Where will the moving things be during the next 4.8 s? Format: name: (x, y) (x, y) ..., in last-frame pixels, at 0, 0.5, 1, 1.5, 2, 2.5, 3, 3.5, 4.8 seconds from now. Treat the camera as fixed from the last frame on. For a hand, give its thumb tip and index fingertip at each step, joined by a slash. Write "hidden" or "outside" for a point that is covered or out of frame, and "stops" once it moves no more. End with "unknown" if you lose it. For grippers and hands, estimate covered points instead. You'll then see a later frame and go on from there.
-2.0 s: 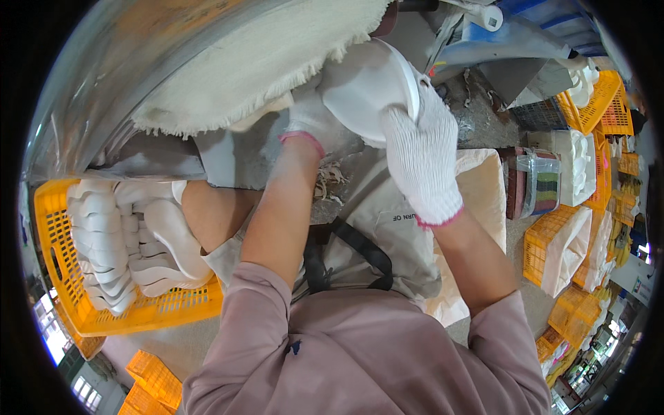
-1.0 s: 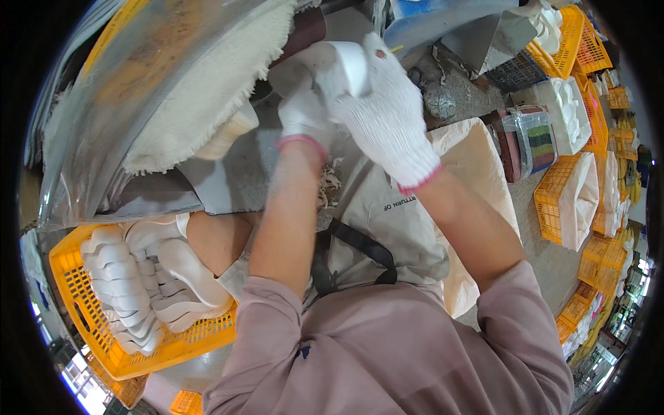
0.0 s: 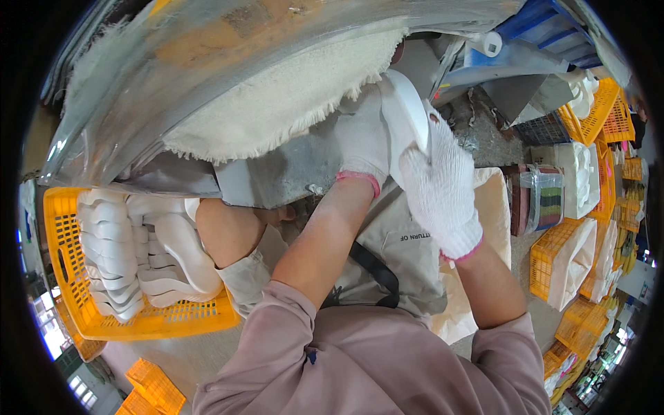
white shoe sole: (403, 116) (365, 131) (322, 151) (341, 194) (329, 189) (310, 145) (326, 156) (356, 205) hidden
left hand: (383, 113)/(376, 97) (347, 118)/(352, 118) (288, 123)/(325, 115) (303, 123)/(330, 119) (298, 128)/(341, 129) (298, 112)/(316, 107) (317, 126)/(334, 124) (297, 141)/(330, 127) (219, 269)/(208, 258)
right hand: (409, 156)/(428, 111) (380, 175)/(374, 135) (325, 201)/(328, 177) (298, 203)/(307, 179) (322, 264)/(336, 226) (296, 185)/(311, 145) (304, 205)/(314, 182) (381, 259)/(390, 230) (443, 213)/(443, 202)

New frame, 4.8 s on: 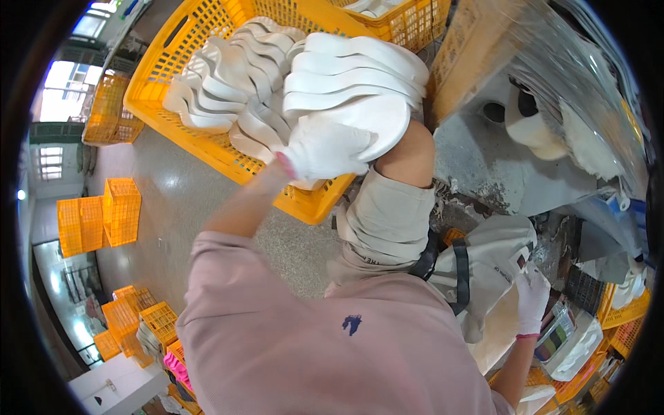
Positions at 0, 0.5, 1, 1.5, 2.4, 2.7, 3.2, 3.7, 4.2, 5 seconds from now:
white shoe sole: (365, 122) (546, 252) (561, 197) (518, 178) (557, 187) (541, 160) (546, 199) (510, 164) (506, 165) (496, 215)
white shoe sole: (348, 80) (340, 83) (332, 87) stops
white shoe sole: (365, 49) (376, 64) stops
left hand: (378, 170)/(370, 153) (520, 219)/(519, 211) (550, 157)/(556, 160) (510, 178)/(492, 150) (533, 170)/(534, 156) (522, 148)/(510, 144) (544, 160)/(542, 161) (504, 133)/(518, 142) (510, 140)/(512, 148) (510, 146)/(519, 159)
right hand: (521, 276)/(524, 269) (535, 308)/(549, 296) (566, 224)/(580, 211) (558, 170)/(556, 172) (560, 209)/(589, 207) (556, 183)/(572, 181) (542, 217)/(558, 193) (503, 190)/(512, 173) (505, 181)/(508, 178) (489, 199)/(499, 192)

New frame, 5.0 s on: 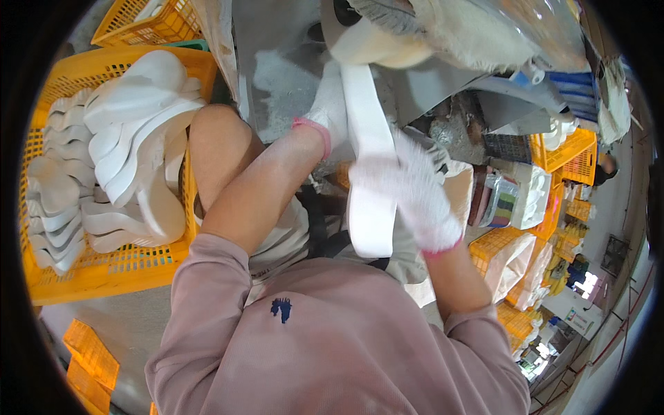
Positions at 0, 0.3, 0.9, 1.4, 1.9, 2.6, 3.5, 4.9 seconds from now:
white shoe sole: (368, 150) (365, 141) (361, 87) (362, 87) (386, 156) hidden hidden hidden
white shoe sole: (140, 150) (140, 150) (140, 150) (140, 150) (140, 150) (155, 132) (233, 239) (422, 153)
white shoe sole: (122, 143) (122, 143) (122, 143) (122, 143) (130, 134) (139, 121) (144, 150) (178, 175)
white shoe sole: (133, 112) (133, 112) (133, 112) (133, 112) (129, 112) (125, 112) (139, 182) (158, 179)
white shoe sole: (143, 83) (143, 83) (143, 83) (143, 83) (143, 83) (125, 91) (117, 230) (129, 215)
left hand: (352, 63)/(371, 70) (326, 66)/(369, 78) (339, 54)/(362, 61) (336, 56)/(357, 64) (355, 80)/(358, 75) (151, 155)/(135, 138) (117, 202)/(128, 183) (385, 121)/(383, 103)
right hand: (346, 149)/(358, 128) (353, 201)/(362, 149) (345, 113)/(375, 95) (351, 136)/(362, 122) (422, 212)/(419, 180) (396, 205)/(397, 181) (310, 234)/(282, 204) (453, 197)/(465, 175)

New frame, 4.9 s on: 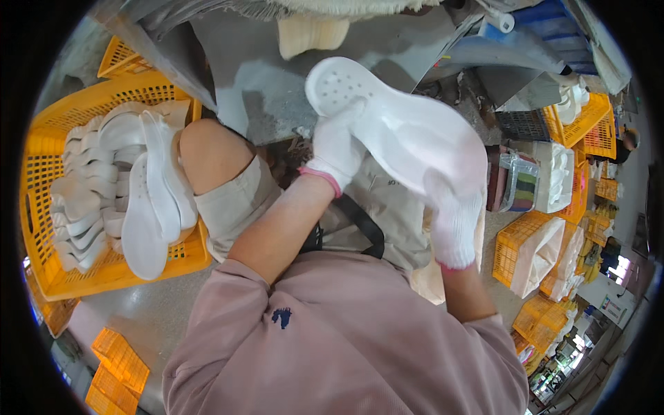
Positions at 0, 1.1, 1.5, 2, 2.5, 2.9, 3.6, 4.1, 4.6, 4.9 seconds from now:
white shoe sole: (399, 130) (344, 87) (411, 104) (423, 94) (367, 43) (346, 115) (325, 79) (336, 85) (349, 127) (336, 114)
left hand: (358, 105)/(357, 89) (323, 94)/(309, 76) (397, 72)/(404, 70) (384, 82)/(393, 82) (324, 57)/(312, 64) (349, 96)/(343, 96) (313, 49)/(335, 48) (327, 67)/(339, 68) (318, 48)/(340, 48) (287, 42)/(320, 39)
right hand: (442, 173)/(455, 148) (393, 46)/(389, 49) (403, 109)/(428, 85) (428, 142)/(464, 100) (394, 41)/(408, 41) (372, 38)/(386, 36) (337, 110)/(335, 81) (331, 102)/(338, 89) (301, 88)/(312, 85) (302, 113)/(299, 85)

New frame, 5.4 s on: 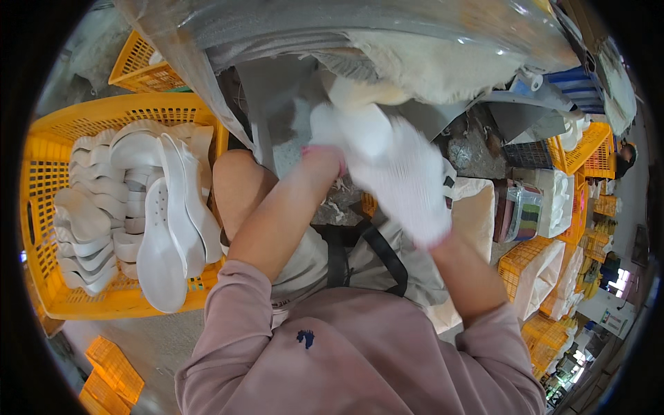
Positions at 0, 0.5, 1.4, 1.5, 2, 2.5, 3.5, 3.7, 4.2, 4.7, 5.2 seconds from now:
white shoe sole: (365, 130) (372, 167) hidden hidden hidden hidden hidden hidden hidden hidden hidden
white shoe sole: (202, 205) (202, 205) (188, 207) (173, 212) (328, 281) (385, 218) (466, 207) (432, 184) (434, 114) (377, 143) (457, 149)
white shoe sole: (182, 210) (182, 210) (188, 234) (172, 243) (137, 231) (168, 159) stops
white shoe sole: (159, 247) (159, 247) (156, 255) (172, 269) (173, 225) (163, 229) stops
left hand: (338, 81)/(359, 80) (347, 102)/(355, 100) (185, 191)/(177, 185) (170, 212)/(165, 205) (134, 226)/(136, 221) (404, 182)/(401, 179) (425, 155)/(401, 124) (423, 146)/(422, 140) (398, 98)/(396, 78) (373, 147)/(355, 127) (428, 105)/(434, 124)
right hand: (353, 153)/(372, 131) (338, 146)/(340, 133) (457, 233)/(463, 217) (413, 230)/(413, 203) (401, 258)/(378, 211) (434, 236)/(439, 218) (506, 223)/(506, 208) (447, 253)/(460, 232) (453, 134)/(457, 114) (431, 89)/(429, 96) (458, 168)/(477, 134)

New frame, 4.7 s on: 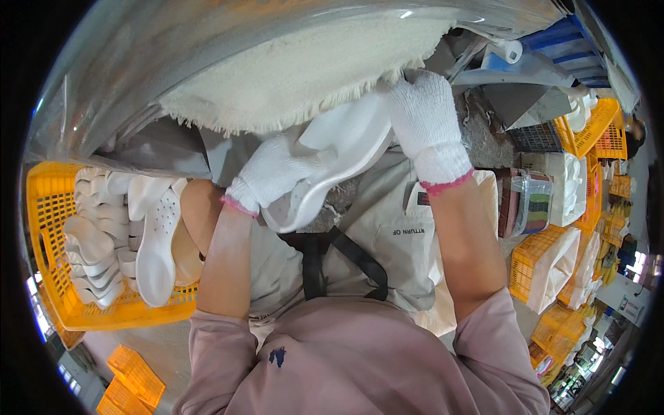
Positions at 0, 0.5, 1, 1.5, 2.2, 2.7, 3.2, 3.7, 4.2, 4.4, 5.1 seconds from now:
white shoe sole: (334, 150) (424, 147) (364, 82) (380, 153) (322, 145) (323, 121) (340, 168) (319, 126) (341, 175) (323, 142) (372, 195)
left hand: (330, 156)/(317, 134) (388, 100)/(400, 120) (336, 82)/(326, 88) (368, 105)/(363, 90) (332, 101)/(330, 94) (320, 116)/(323, 114) (292, 90)/(315, 86) (301, 90)/(318, 81) (322, 117)/(339, 111) (308, 96)/(328, 93) (290, 134)/(311, 124)
right hand: (383, 83)/(388, 90) (406, 177)/(441, 128) (387, 93)/(405, 82) (366, 146)/(387, 94) (319, 164)/(320, 150) (304, 140)/(309, 127) (294, 190)/(295, 156) (295, 161)/(311, 126) (298, 184)/(308, 166) (325, 193)/(337, 167) (419, 242)/(428, 211)

